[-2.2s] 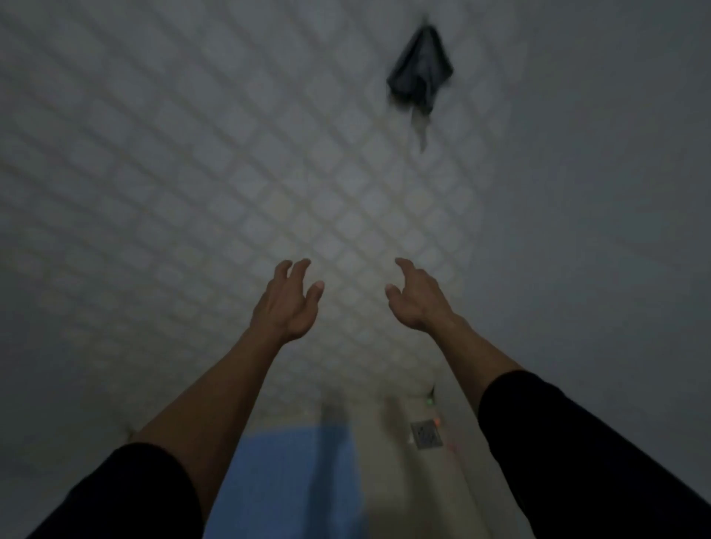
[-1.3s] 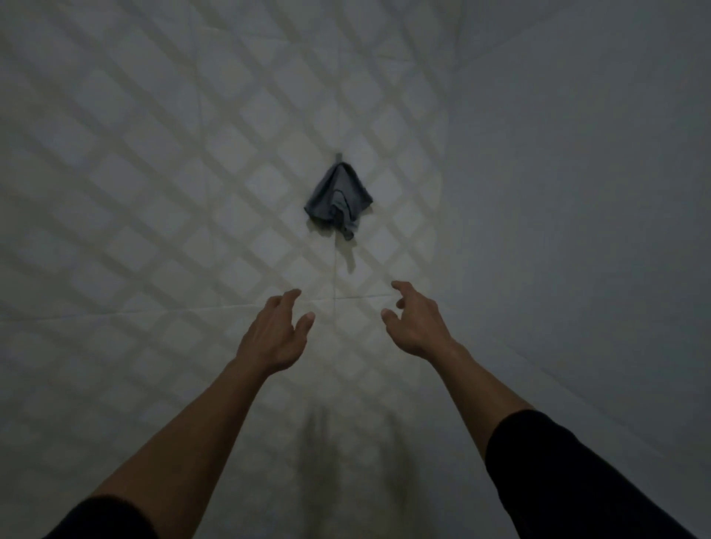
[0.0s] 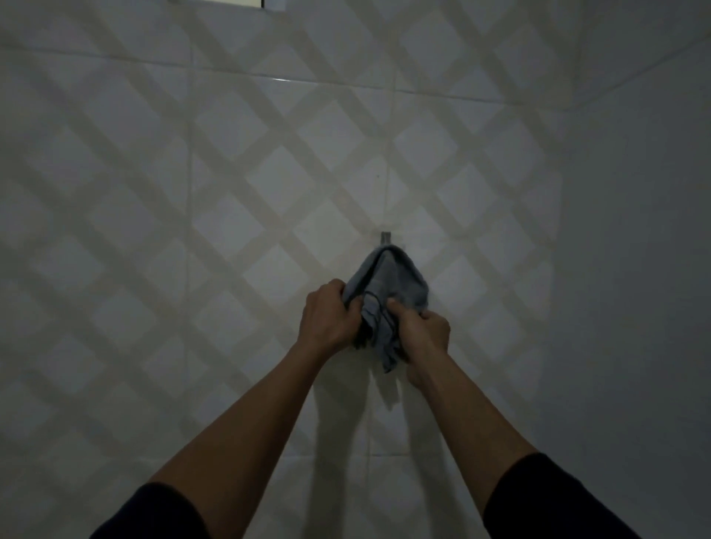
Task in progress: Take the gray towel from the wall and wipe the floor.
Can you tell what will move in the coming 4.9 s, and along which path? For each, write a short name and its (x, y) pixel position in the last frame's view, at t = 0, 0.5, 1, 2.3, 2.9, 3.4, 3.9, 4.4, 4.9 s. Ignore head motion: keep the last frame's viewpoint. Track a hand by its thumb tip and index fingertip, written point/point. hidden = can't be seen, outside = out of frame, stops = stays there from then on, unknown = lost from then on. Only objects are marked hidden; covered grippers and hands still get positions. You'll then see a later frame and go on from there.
gray towel: (384, 298) (376, 301) outside outside outside outside outside outside outside
left hand: (358, 293)/(347, 303) (322, 271)/(325, 284) outside outside outside outside outside outside outside
right hand: (388, 301)/(394, 316) (414, 288)/(433, 273) outside outside outside outside outside outside outside

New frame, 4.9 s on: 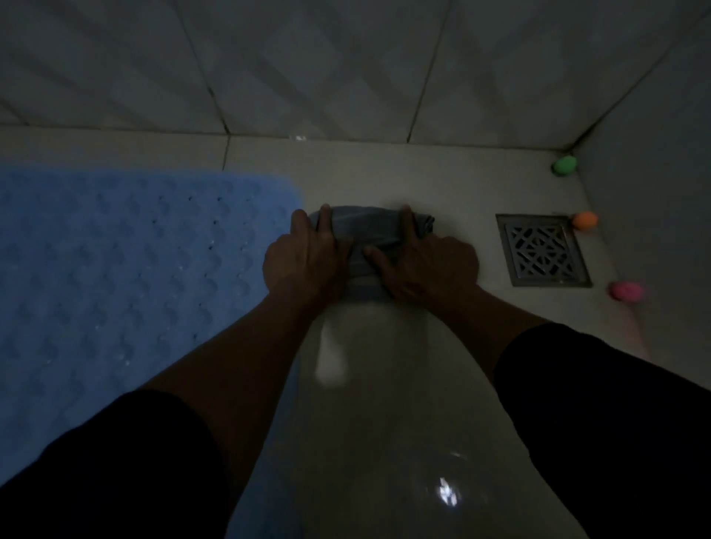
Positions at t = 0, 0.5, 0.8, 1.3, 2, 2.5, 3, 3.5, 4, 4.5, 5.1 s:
gray towel: (366, 249) (364, 339) (372, 413) (385, 533) outside outside outside outside outside outside outside
left hand: (352, 238)/(323, 197) (350, 332)/(318, 282) (354, 406)/(316, 351) outside/(320, 470) outside outside outside outside outside outside outside
right hand: (370, 245)/(411, 197) (374, 340)/(424, 276) (377, 419)/(431, 340) outside/(443, 433) outside outside outside outside outside outside outside

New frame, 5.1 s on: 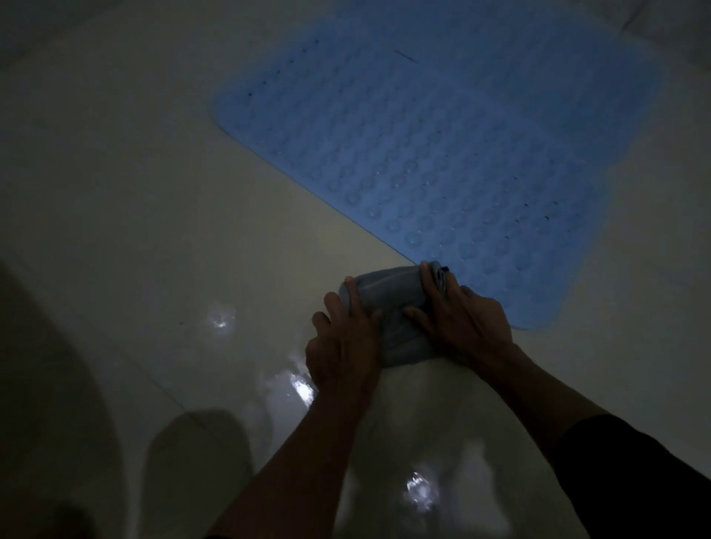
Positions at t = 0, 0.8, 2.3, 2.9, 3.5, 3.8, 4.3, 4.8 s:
gray towel: (397, 313) (307, 257) (204, 150) (181, 95) (227, 69) (252, 48) (277, 25) outside
left hand: (380, 318)/(346, 291) (293, 254)/(263, 256) (179, 137)/(138, 135) (161, 79)/(127, 68) (209, 40)/(190, 24) (241, 22)/(224, 2) (271, 5)/outside outside
right hand: (406, 303)/(427, 256) (315, 244)/(327, 198) (214, 142)/(229, 119) (185, 83)/(212, 70) (239, 74)/(269, 67) (268, 63)/(291, 52) (290, 39)/(313, 32) (332, 2)/outside

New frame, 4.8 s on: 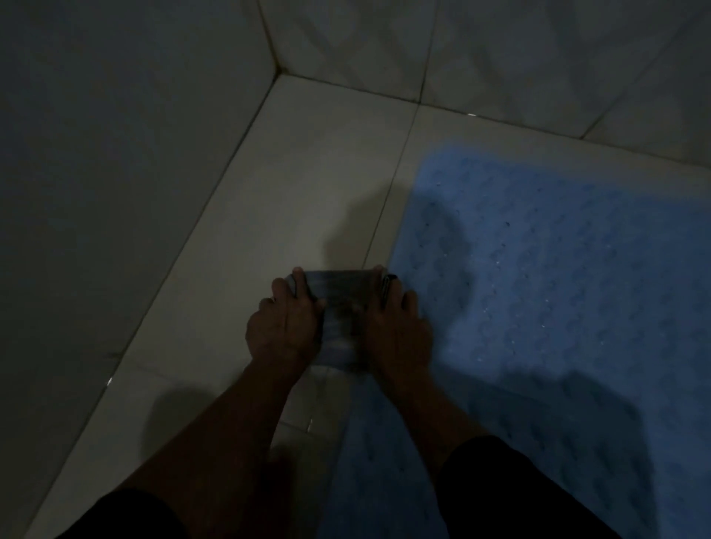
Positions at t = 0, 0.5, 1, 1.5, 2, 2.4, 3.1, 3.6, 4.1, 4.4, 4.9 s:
gray towel: (339, 316) (363, 254) (368, 231) (386, 188) (409, 154) (441, 138) (515, 159) (560, 164) (584, 171) (600, 176) (660, 187)
left hand: (325, 296)/(295, 264) (348, 229)/(324, 198) (356, 212)/(333, 180) (372, 164)/(351, 140) (399, 129)/(377, 119) (431, 117)/(409, 109) (514, 138)/(485, 135) (555, 147)/(531, 133) (575, 154)/(546, 140) (595, 158)/(563, 149) (658, 168)/(619, 156)
right hand: (363, 313)/(388, 286) (377, 241)/(408, 216) (383, 220)/(415, 195) (400, 177)/(421, 160) (424, 139)/(444, 117) (465, 125)/(474, 102) (531, 177)/(546, 154) (585, 156)/(598, 131) (607, 164)/(626, 144) (624, 170)/(644, 147) (690, 170)/(707, 151)

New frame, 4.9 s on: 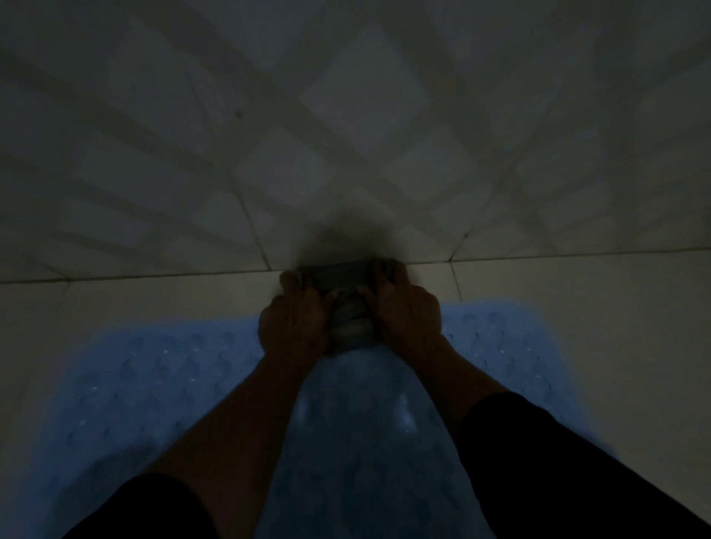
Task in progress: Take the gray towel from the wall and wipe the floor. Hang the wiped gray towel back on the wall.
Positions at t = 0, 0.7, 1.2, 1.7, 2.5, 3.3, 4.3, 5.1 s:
gray towel: (350, 306) (473, 300) (554, 295) (628, 325) (667, 423) (646, 292) hidden hidden
left hand: (334, 292)/(308, 279) (465, 287)/(429, 271) (557, 285)/(516, 272) (624, 339)/(597, 298) (661, 412)/(627, 350) (628, 262)/(597, 278) outside unknown
right hand: (363, 285)/(378, 256) (492, 280)/(500, 255) (573, 275)/(583, 257) (656, 319)/(664, 304) (692, 418)/(701, 428) outside/(697, 244) unknown

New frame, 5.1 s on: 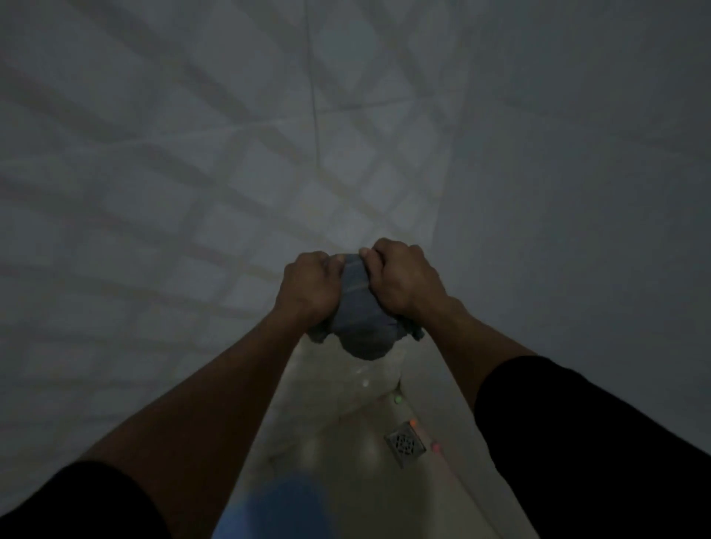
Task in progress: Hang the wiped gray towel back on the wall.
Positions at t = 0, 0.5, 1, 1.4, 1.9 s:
gray towel: (360, 309) (272, 340) (287, 38) outside outside
left hand: (339, 249)/(335, 276) (211, 216)/(206, 274) outside outside outside
right hand: (364, 245)/(373, 267) (262, 212)/(293, 240) outside outside outside

